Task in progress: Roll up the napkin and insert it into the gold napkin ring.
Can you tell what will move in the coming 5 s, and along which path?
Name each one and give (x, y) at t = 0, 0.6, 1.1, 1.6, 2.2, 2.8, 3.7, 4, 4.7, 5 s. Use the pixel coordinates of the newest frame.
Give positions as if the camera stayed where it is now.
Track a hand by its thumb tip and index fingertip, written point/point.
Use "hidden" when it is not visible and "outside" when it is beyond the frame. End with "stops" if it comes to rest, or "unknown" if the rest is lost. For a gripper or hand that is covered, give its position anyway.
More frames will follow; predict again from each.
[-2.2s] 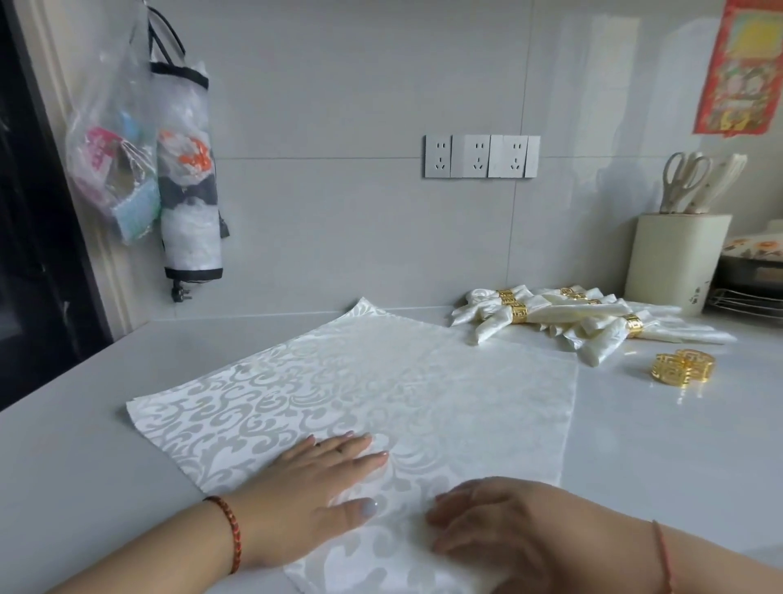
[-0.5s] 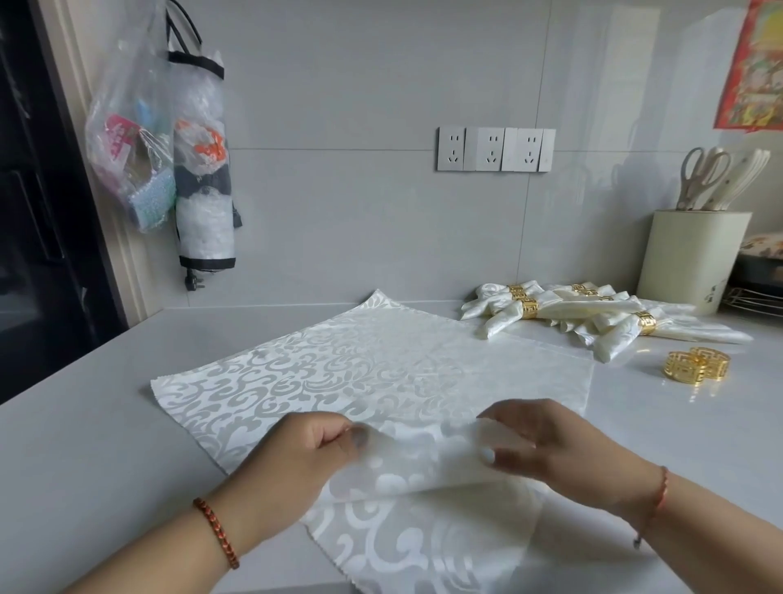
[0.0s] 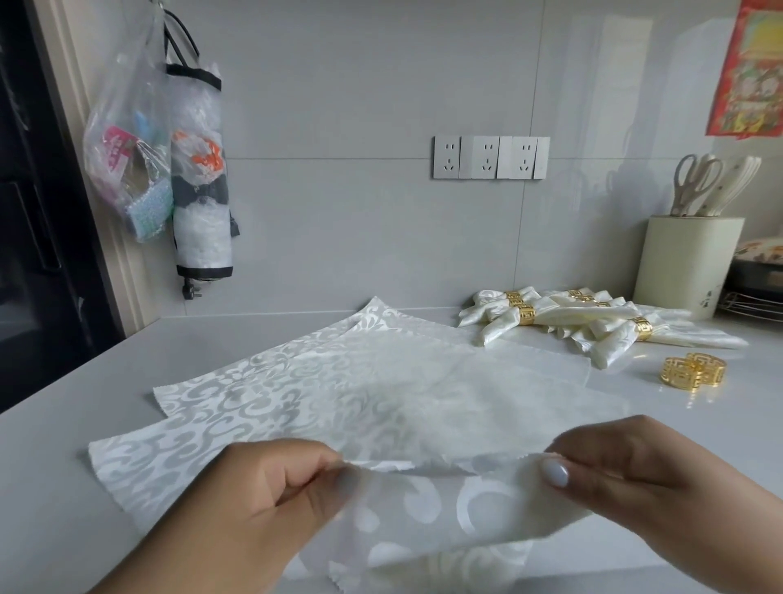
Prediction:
white patterned napkin: (395, 442) (396, 461) (380, 429) (384, 432) (380, 427) (384, 433) stops

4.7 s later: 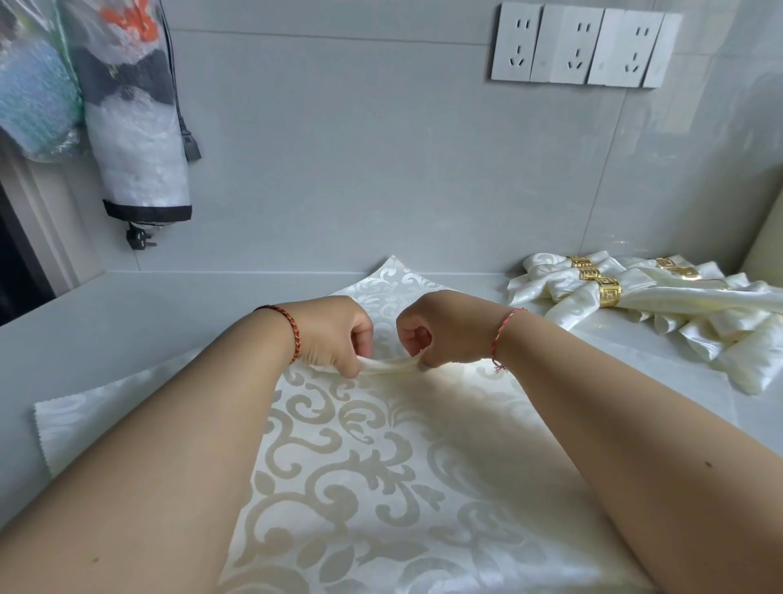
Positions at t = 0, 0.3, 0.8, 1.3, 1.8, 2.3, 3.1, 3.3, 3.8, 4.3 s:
white patterned napkin: (404, 472) (403, 475) (404, 471) (402, 470) (401, 465) (405, 473) (408, 483) (410, 508) (411, 499) (413, 524)
left hand: (353, 371)/(363, 365) (360, 387)/(363, 388) (366, 400)/(363, 373) (339, 385)/(349, 392) (355, 412)/(349, 406) (326, 418)/(341, 427) (339, 448)/(340, 435) (315, 458)/(334, 475) (357, 481)/(348, 456) (331, 491)/(348, 502)
right hand: (420, 362)/(417, 353) (431, 373)/(425, 377) (424, 393)/(433, 375) (456, 372)/(451, 381) (444, 410)/(440, 388) (477, 392)/(450, 403) (469, 423)/(464, 418) (504, 438)/(473, 445) (464, 467)/(453, 417) (505, 470)/(483, 484)

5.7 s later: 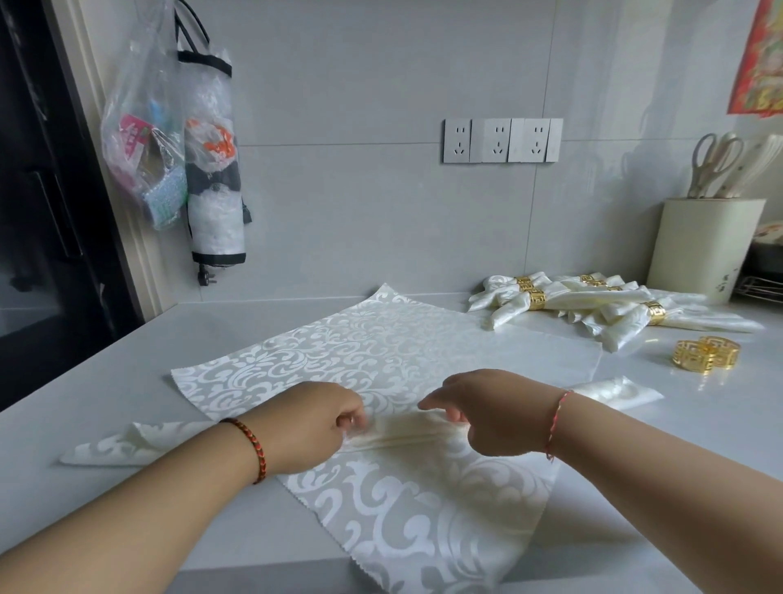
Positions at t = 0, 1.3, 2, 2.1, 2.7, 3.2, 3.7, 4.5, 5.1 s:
white patterned napkin: (394, 431) (344, 453) (324, 453) (330, 452) (386, 430) (419, 425) (439, 439) (450, 445) (469, 438)
left hand: (339, 417)/(377, 422) (330, 449)/(321, 439) (271, 437)/(301, 461) (270, 446)/(305, 458) (369, 395)/(364, 400) (401, 394)/(391, 421) (435, 412)/(423, 420) (413, 444)/(455, 414) (417, 452)/(466, 412)
right hand: (472, 415)/(411, 399) (359, 465)/(343, 449) (361, 468)/(336, 443) (357, 464)/(336, 444) (369, 395)/(391, 424) (418, 395)/(435, 408) (438, 418)/(463, 430) (489, 412)/(511, 411) (500, 422)/(518, 418)

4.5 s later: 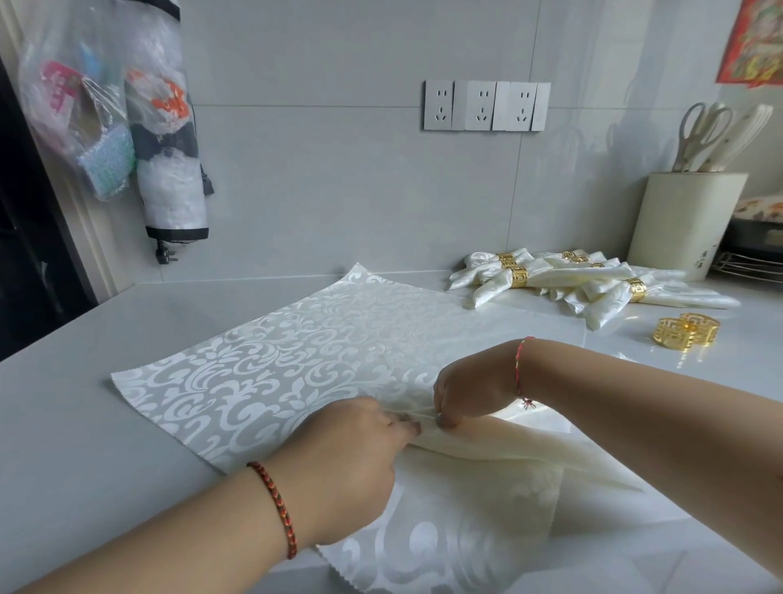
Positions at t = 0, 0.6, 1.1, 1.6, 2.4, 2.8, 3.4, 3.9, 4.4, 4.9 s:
white patterned napkin: (428, 434) (449, 426) (452, 426) (450, 432) (418, 435) (420, 434) (437, 391) (480, 380) (481, 358) (372, 327)
gold napkin ring: (673, 333) (673, 333) (673, 333) (673, 333) (673, 333) (673, 333) (673, 333) (673, 333) (662, 335) (517, 279)
left hand: (388, 438)/(434, 402) (392, 446)/(446, 399) (383, 446)/(445, 405) (382, 425)/(442, 412) (418, 426)/(408, 415) (416, 427)/(412, 419) (429, 390)/(436, 367) (484, 387)/(503, 373) (478, 368)/(497, 350) (366, 338)/(391, 314)
right hand: (470, 397)/(493, 396) (481, 408)/(500, 402) (509, 394)/(505, 390) (494, 403)/(487, 398) (419, 417)/(433, 407) (424, 419)/(427, 406) (461, 378)/(451, 352) (517, 327)/(527, 340) (666, 332)/(674, 334) (509, 271)/(504, 257)

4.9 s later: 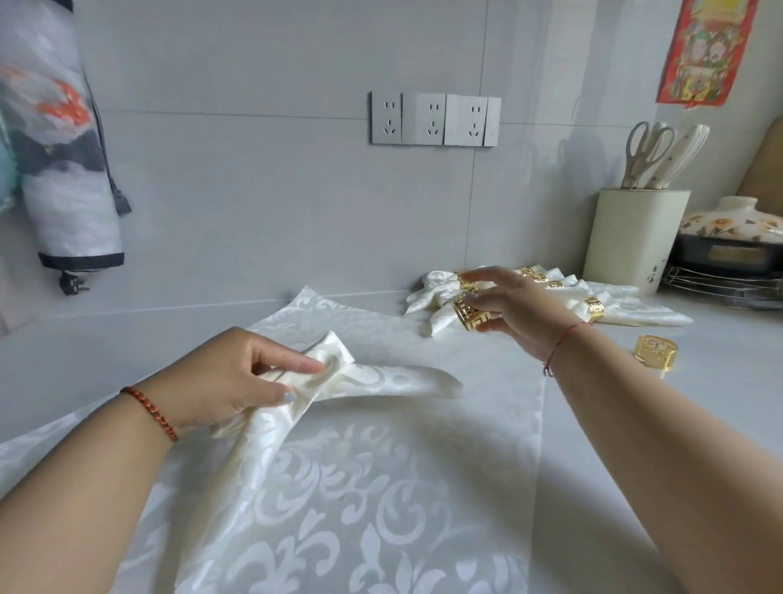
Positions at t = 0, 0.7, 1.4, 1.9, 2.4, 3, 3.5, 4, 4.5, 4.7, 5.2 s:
white patterned napkin: (303, 382) (283, 366) (312, 390) (329, 394) (338, 403) (333, 418) (337, 421) (339, 401) (340, 398) (341, 403) (340, 386)
gold napkin ring: (473, 312) (451, 370) (438, 382) (389, 399) (379, 388) (368, 395) (362, 401) (361, 381) (358, 380) (350, 385) (325, 386)
left hand: (296, 396)/(327, 364) (273, 390)/(298, 350) (284, 401)/(318, 381) (305, 413)/(341, 385) (316, 433)/(364, 394) (320, 438)/(359, 404) (323, 437)/(355, 410) (326, 421)/(344, 400) (338, 390)/(349, 363) (367, 389)/(367, 389) (340, 399)/(341, 383)
right hand: (465, 301)/(459, 286) (460, 394)/(460, 361) (447, 409)/(440, 368) (393, 425)/(396, 383) (376, 413)/(385, 374) (373, 416)/(370, 371) (370, 424)/(360, 374) (379, 361)/(379, 368) (376, 365)/(376, 382) (369, 366)/(373, 383) (386, 349)/(395, 368)

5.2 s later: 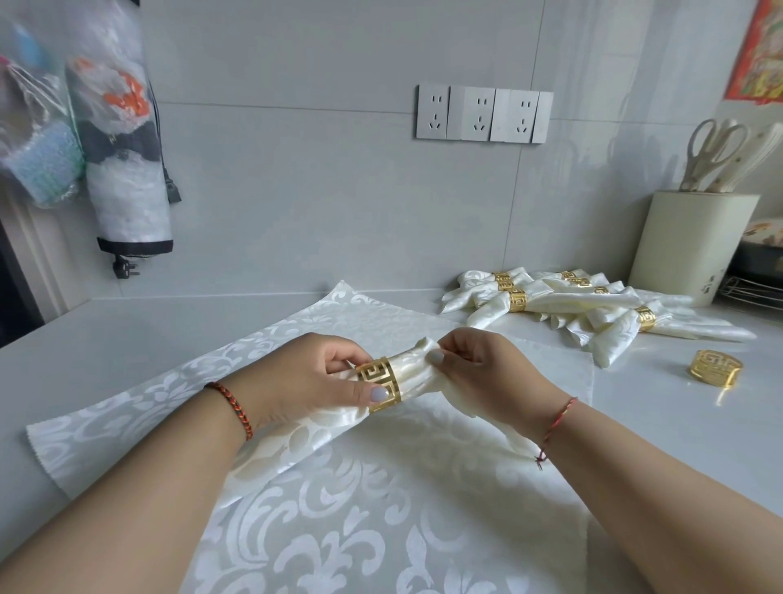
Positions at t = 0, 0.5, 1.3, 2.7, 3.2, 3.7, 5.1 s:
white patterned napkin: (385, 383) (385, 394) (392, 385) (439, 353) (538, 298) (542, 291) (550, 325)
gold napkin ring: (379, 383) (382, 394) (392, 384) (440, 352) (540, 297) (543, 290) (552, 325)
left hand: (390, 397)/(386, 381) (393, 409)/(372, 377) (362, 343)/(339, 370) (379, 375)/(348, 342) (481, 316)/(473, 299) (502, 304)/(497, 292) (380, 503)/(387, 443)
right hand: (432, 349)/(440, 369) (407, 368)/(425, 371) (424, 357)/(441, 363) (460, 330)/(472, 316) (572, 294)/(559, 287) (571, 283)/(563, 284) (394, 450)/(387, 397)

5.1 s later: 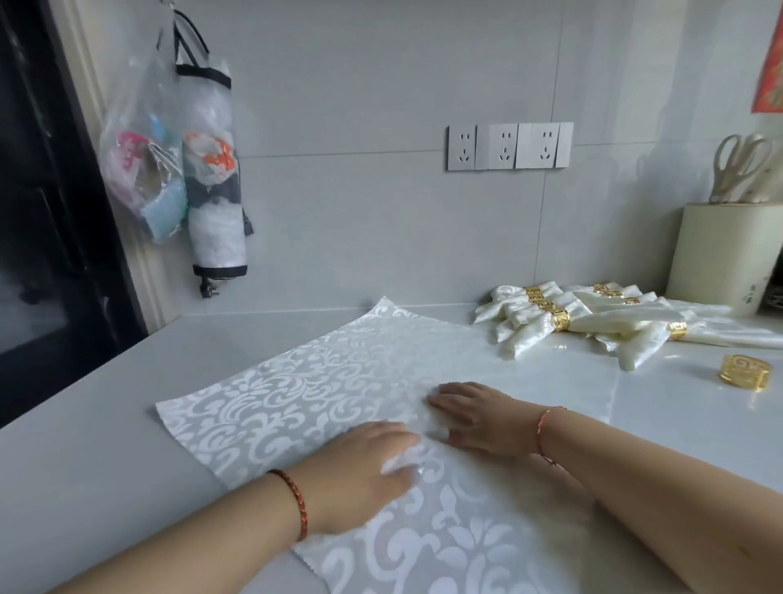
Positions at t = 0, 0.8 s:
left hand: (419, 463)/(424, 423) (397, 469)/(408, 422)
right hand: (431, 431)/(424, 390) (480, 593)/(424, 540)

